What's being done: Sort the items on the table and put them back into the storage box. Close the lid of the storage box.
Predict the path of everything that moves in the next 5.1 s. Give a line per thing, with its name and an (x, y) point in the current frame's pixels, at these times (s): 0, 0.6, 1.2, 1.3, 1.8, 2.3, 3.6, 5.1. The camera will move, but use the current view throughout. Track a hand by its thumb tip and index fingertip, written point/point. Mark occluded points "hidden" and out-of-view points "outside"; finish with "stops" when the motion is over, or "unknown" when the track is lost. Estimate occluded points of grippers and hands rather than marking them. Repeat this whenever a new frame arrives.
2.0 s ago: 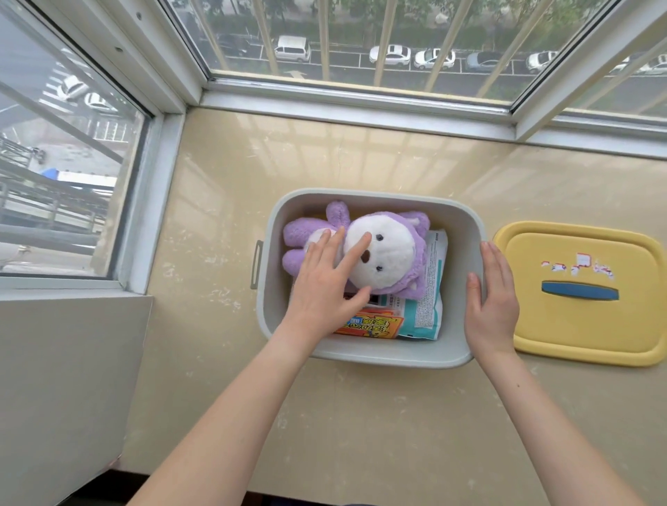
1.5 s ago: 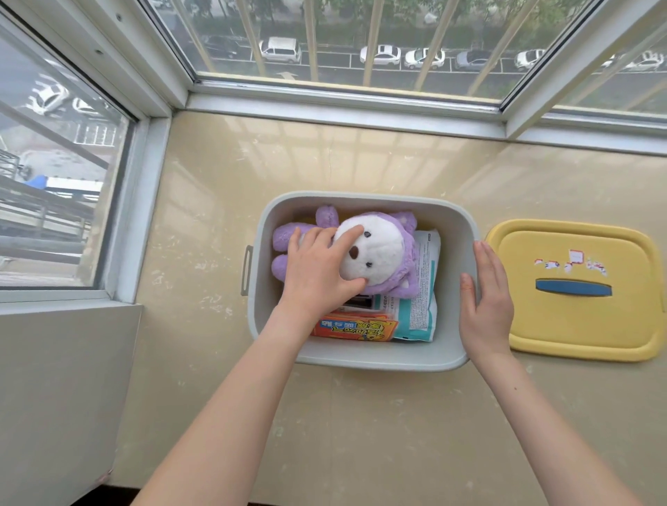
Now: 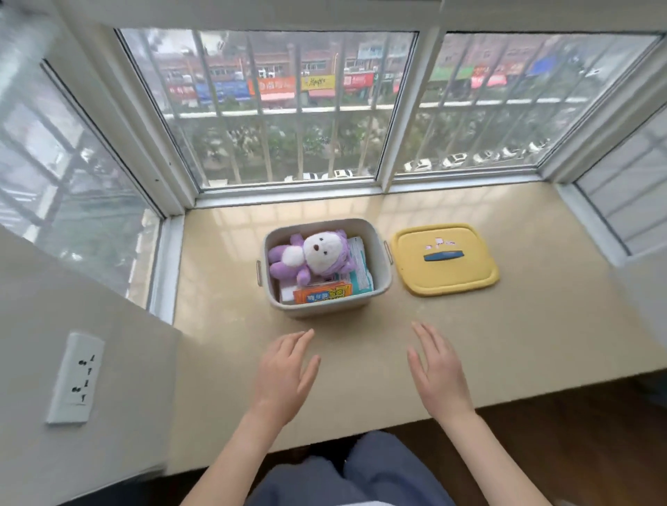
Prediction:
yellow lid with blue handle: (444, 259) (444, 259) (444, 259) (444, 259) (445, 258) (485, 260) (326, 335) (326, 253)
left hand: (315, 357)/(311, 339) (418, 298)/(408, 284) (467, 256)/(450, 241) (451, 258)/(437, 241) (419, 273)/(400, 259) (458, 271)/(432, 253) (244, 386)/(203, 347) (287, 275)/(267, 259)
right hand: (412, 348)/(412, 327) (527, 317)/(528, 297) (539, 257)/(536, 243) (526, 256)/(524, 242) (480, 263)/(483, 249) (527, 271)/(529, 258) (418, 348)/(430, 310) (370, 259)/(378, 242)

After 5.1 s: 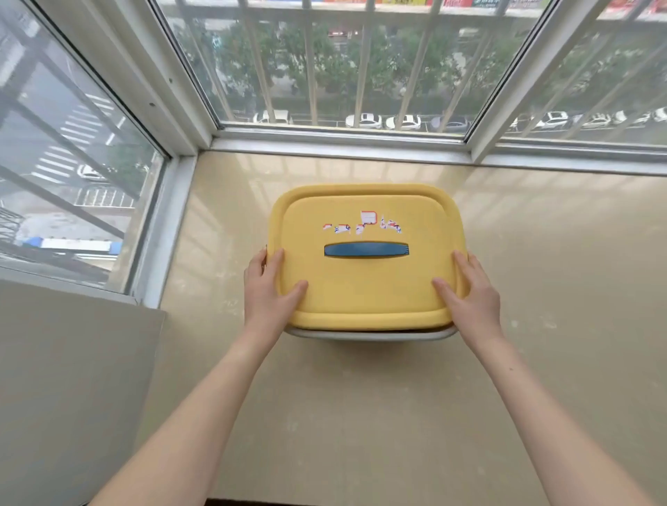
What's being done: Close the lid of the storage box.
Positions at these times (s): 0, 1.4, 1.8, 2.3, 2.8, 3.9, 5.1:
left hand: (303, 282)/(279, 251) (294, 283)/(285, 263) (294, 285)/(286, 261) (295, 283)/(284, 259) (294, 283)/(285, 255) (293, 284)/(287, 254) (294, 284)/(265, 247)
right hand: (436, 281)/(454, 253) (445, 289)/(455, 266) (445, 288)/(450, 261) (442, 288)/(448, 259) (435, 287)/(463, 255) (439, 287)/(460, 261) (423, 300)/(431, 250)

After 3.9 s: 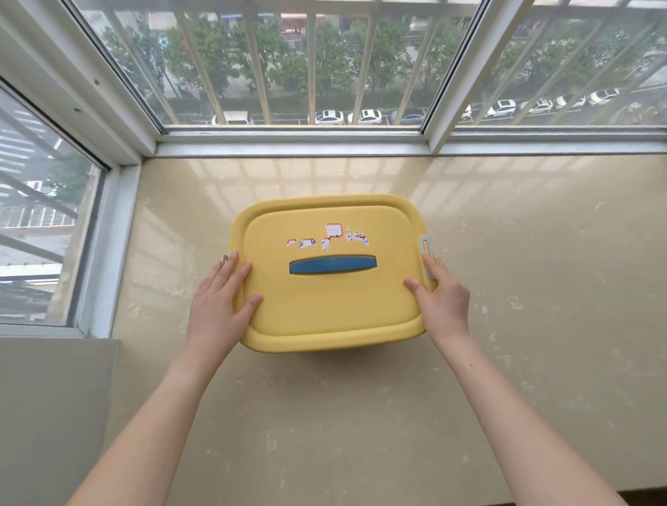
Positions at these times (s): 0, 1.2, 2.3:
left hand: (257, 295)/(248, 263) (257, 295)/(222, 259) (254, 295)/(223, 265)
right hand: (408, 282)/(426, 254) (394, 297)/(397, 245) (392, 294)/(399, 244)

